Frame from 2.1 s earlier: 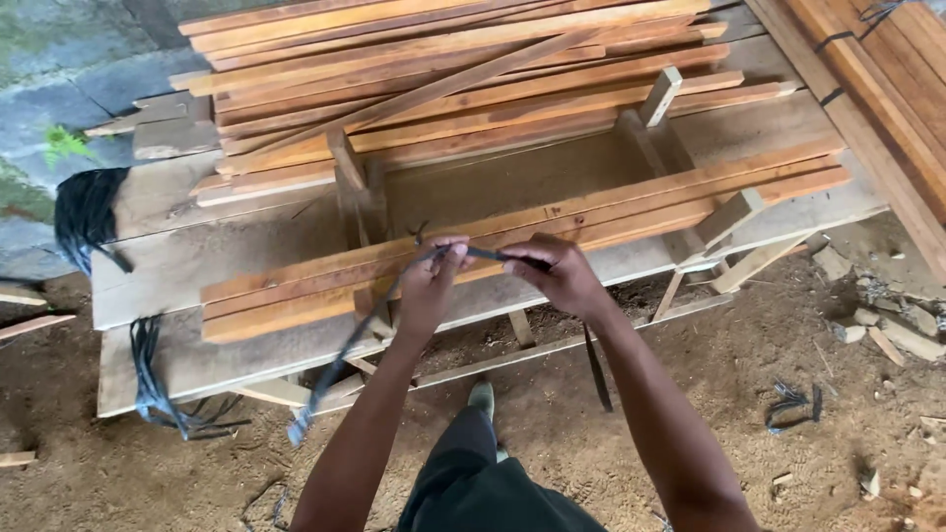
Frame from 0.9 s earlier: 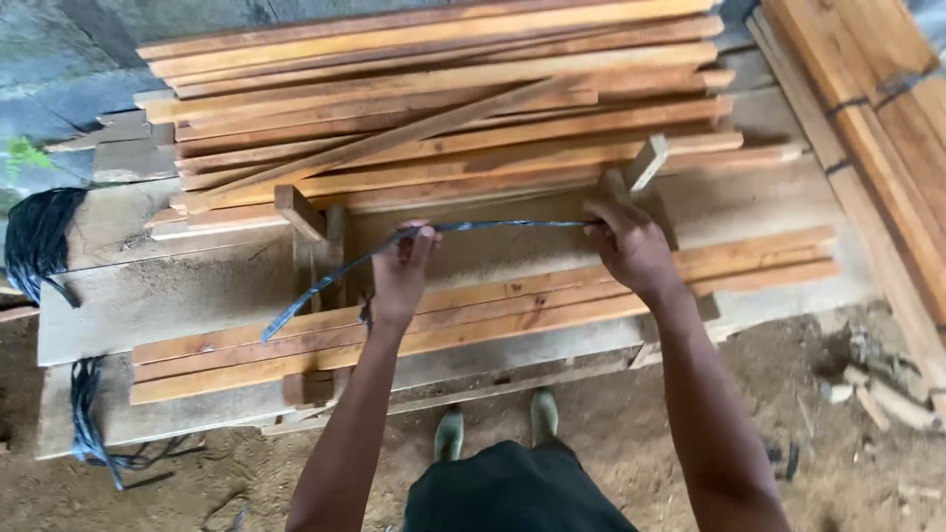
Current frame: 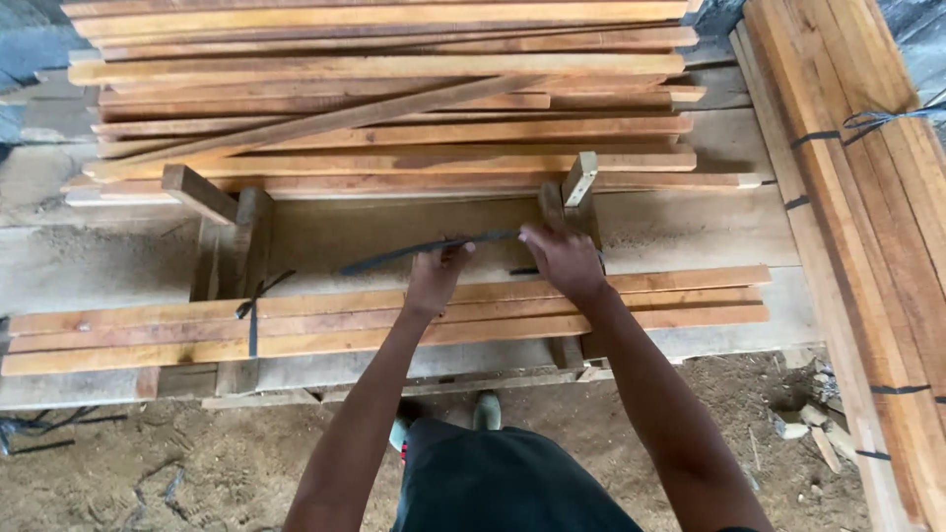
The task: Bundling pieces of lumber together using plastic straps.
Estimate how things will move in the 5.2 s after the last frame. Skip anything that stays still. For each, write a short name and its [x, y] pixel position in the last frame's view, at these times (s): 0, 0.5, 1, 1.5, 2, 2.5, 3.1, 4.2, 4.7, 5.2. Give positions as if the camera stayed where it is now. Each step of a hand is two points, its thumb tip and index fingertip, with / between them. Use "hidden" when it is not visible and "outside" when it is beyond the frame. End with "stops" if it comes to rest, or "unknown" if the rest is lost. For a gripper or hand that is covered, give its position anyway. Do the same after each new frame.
black plastic strap: [510, 233] [524, 236] [522, 242] [518, 248] [527, 258] [547, 238] [545, 245] [572, 317] [555, 267] [554, 262]
left hand: [479, 246]/[474, 248] [500, 350]/[489, 273] [494, 337]/[490, 271] [496, 332]/[509, 314] [503, 363]/[522, 351] [516, 338]/[519, 324] [507, 359]/[528, 347] [514, 376]/[529, 354] [554, 309]/[562, 298] [566, 252]/[556, 256]
right hand: [528, 238]/[517, 232] [519, 237]/[519, 243] [523, 247]/[522, 254] [514, 251]/[510, 251] [528, 249]/[524, 262] [529, 254]/[526, 266] [528, 245]/[534, 260] [562, 296]/[548, 298] [565, 254]/[556, 256] [558, 243]/[555, 257]

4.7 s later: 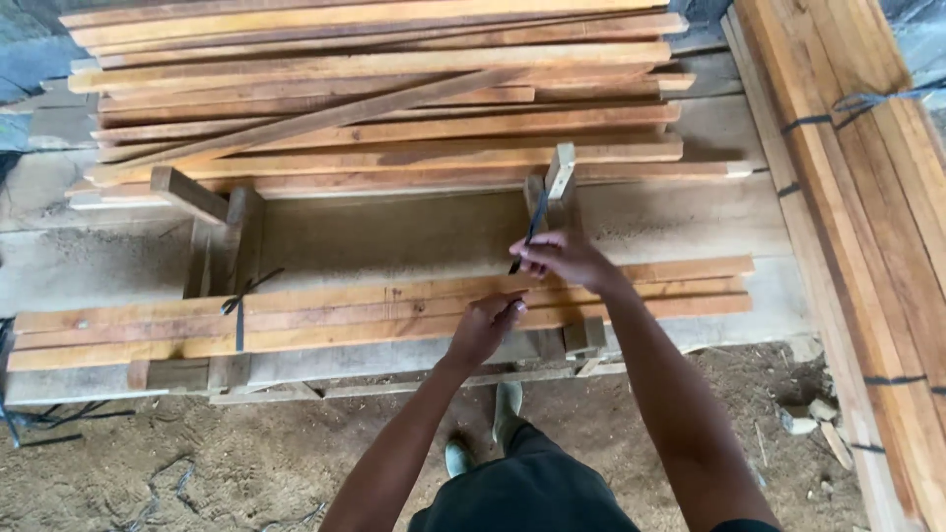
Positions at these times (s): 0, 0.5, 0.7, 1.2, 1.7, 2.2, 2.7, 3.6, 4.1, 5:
left hand: [517, 306]/[526, 294] [530, 248]/[521, 252] [525, 243]/[516, 254] [529, 245]/[519, 262] [534, 251]/[519, 273] [522, 258]/[525, 264] [520, 253]/[526, 272] [517, 239]/[515, 245] [529, 240]/[529, 247] [516, 249]/[506, 273]
right hand: [525, 250]/[519, 252] [528, 239]/[525, 253] [529, 235]/[521, 234] [524, 225]/[524, 220] [531, 249]/[530, 253] [541, 222]/[543, 243] [540, 257]/[538, 255] [531, 254]/[525, 248] [542, 225]/[547, 234] [545, 226]/[543, 234]

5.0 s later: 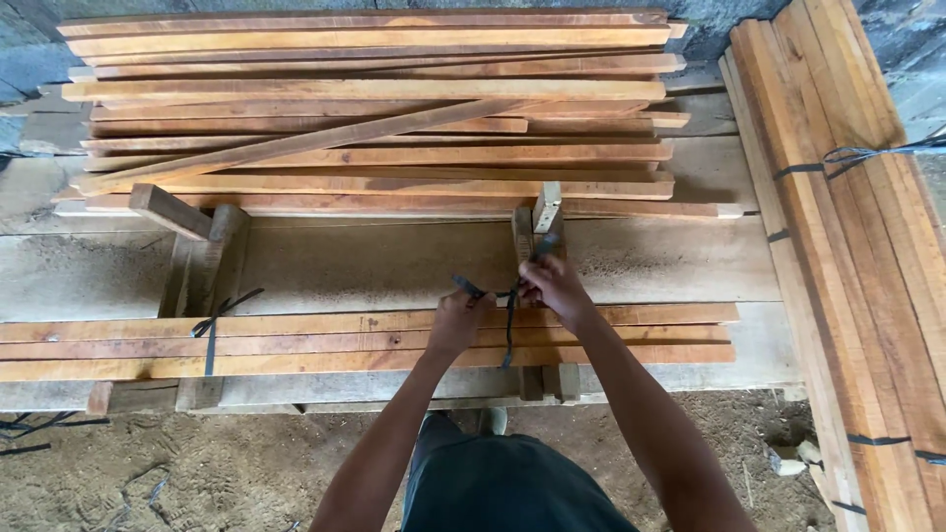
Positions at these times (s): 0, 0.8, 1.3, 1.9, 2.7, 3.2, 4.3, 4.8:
black plastic strap: [510, 307] [506, 306] [510, 311] [504, 307] [500, 308] [508, 315] [494, 317] [494, 322]
left hand: [492, 289]/[481, 313] [495, 301]/[486, 307] [496, 299]/[490, 302] [495, 306]/[487, 305] [489, 293]/[492, 301] [492, 287]/[503, 319] [508, 334]/[502, 335] [483, 307]/[490, 330]
right hand: [524, 266]/[522, 273] [510, 255]/[518, 262] [509, 299]/[514, 302] [505, 265]/[515, 277] [513, 246]/[507, 257] [522, 231]/[516, 249] [471, 268]/[477, 276] [482, 246]/[484, 266]

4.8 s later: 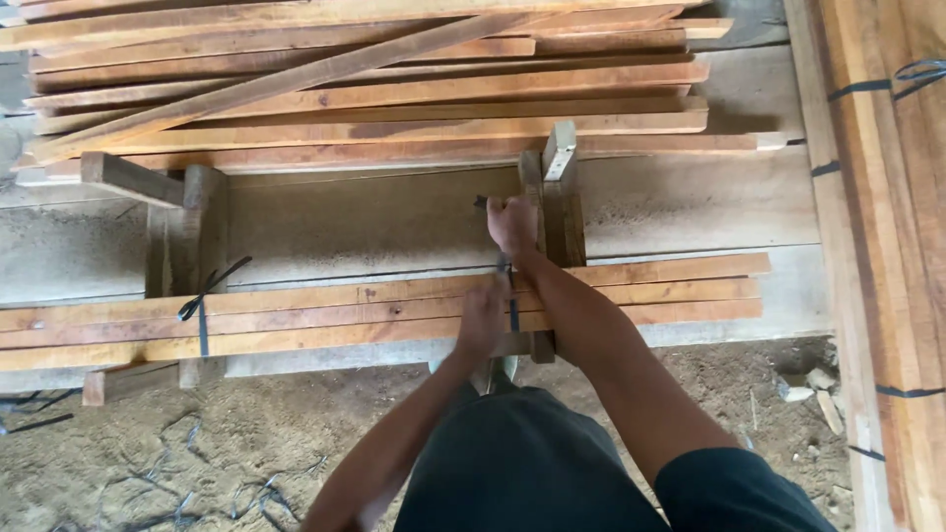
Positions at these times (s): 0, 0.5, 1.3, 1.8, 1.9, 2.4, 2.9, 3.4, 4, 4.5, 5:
left hand: [501, 276]/[508, 299] [516, 305]/[503, 321] [491, 284]/[495, 310] [491, 287]/[491, 312] [493, 282]/[490, 309] [489, 270]/[493, 301] [482, 281]/[488, 311] [498, 265]/[507, 298] [495, 269]/[496, 299] [510, 268]/[505, 291] [492, 238]/[494, 253]
right hand: [496, 203]/[499, 225] [480, 233]/[489, 243] [497, 213]/[498, 235] [477, 237]/[487, 246] [478, 233]/[488, 245] [486, 218]/[492, 234] [465, 235]/[476, 244] [481, 217]/[489, 231] [477, 219]/[484, 233] [529, 210]/[535, 233] [525, 283]/[535, 290]

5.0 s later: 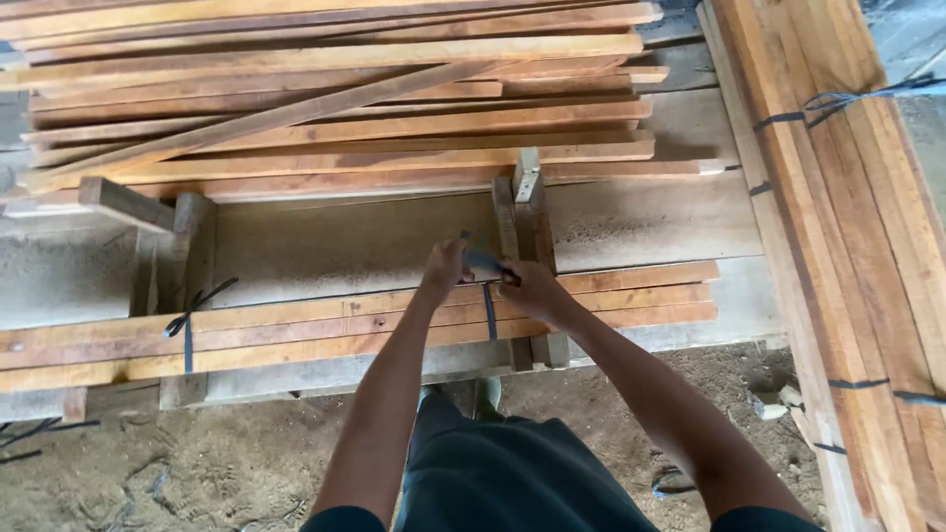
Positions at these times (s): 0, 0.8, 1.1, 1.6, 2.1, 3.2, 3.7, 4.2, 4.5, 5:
left hand: [466, 247]/[468, 261] [479, 276]/[476, 286] [482, 272]/[476, 273] [491, 271]/[489, 281] [489, 278]/[479, 281] [487, 278]/[480, 278] [486, 292]/[467, 283] [479, 285]/[464, 276] [479, 284]/[474, 280] [491, 294]/[479, 284]
right hand: [496, 283]/[506, 289] [500, 297]/[494, 298] [513, 281]/[495, 288] [514, 265]/[497, 251] [461, 247]/[453, 234] [489, 283]/[483, 274] [489, 284]/[485, 278] stops

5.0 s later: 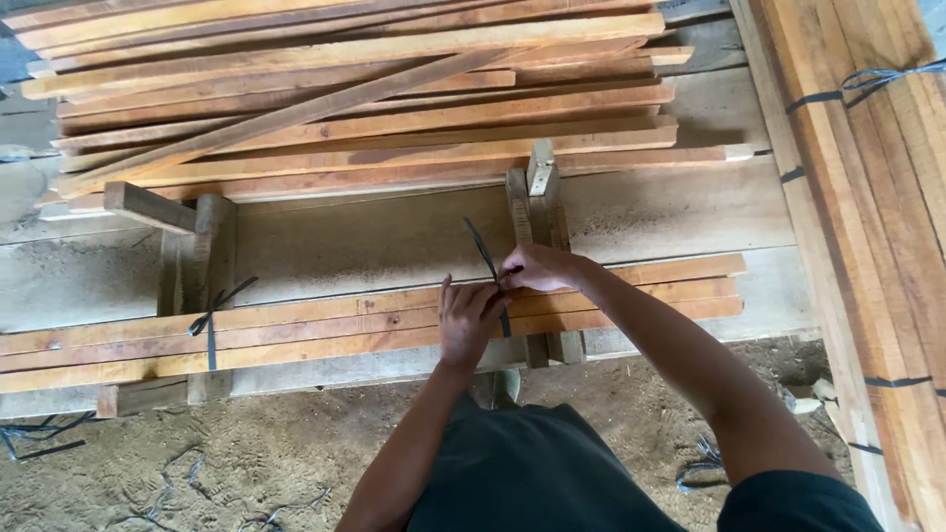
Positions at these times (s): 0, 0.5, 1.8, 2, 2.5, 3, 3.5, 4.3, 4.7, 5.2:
black plastic strap: [501, 293] [501, 291] [502, 294] [502, 292] [501, 290] [495, 302] [487, 324] [461, 342] [461, 331] [463, 274]
bundle of wooden slats: [370, 322] [370, 322] [370, 322] [370, 322] [370, 322] [370, 322] [348, 341] [324, 354] [321, 348] [324, 315]
left hand: [508, 297]/[495, 287] [505, 288]/[496, 288] [491, 294]/[492, 296] [492, 286]/[495, 295] [497, 295]/[491, 307] [441, 286]/[445, 279] [385, 302]/[373, 307] [280, 374]/[246, 314] [283, 368]/[250, 313] [267, 318]/[268, 286]
right hand: [498, 285]/[498, 286] [500, 280]/[505, 287] [507, 263]/[506, 260] [488, 247]/[507, 253] [491, 247]/[498, 250] [499, 247]/[508, 241] [425, 291]/[443, 299] [425, 357]/[426, 300] [421, 355]/[427, 297] [426, 308]/[440, 274]

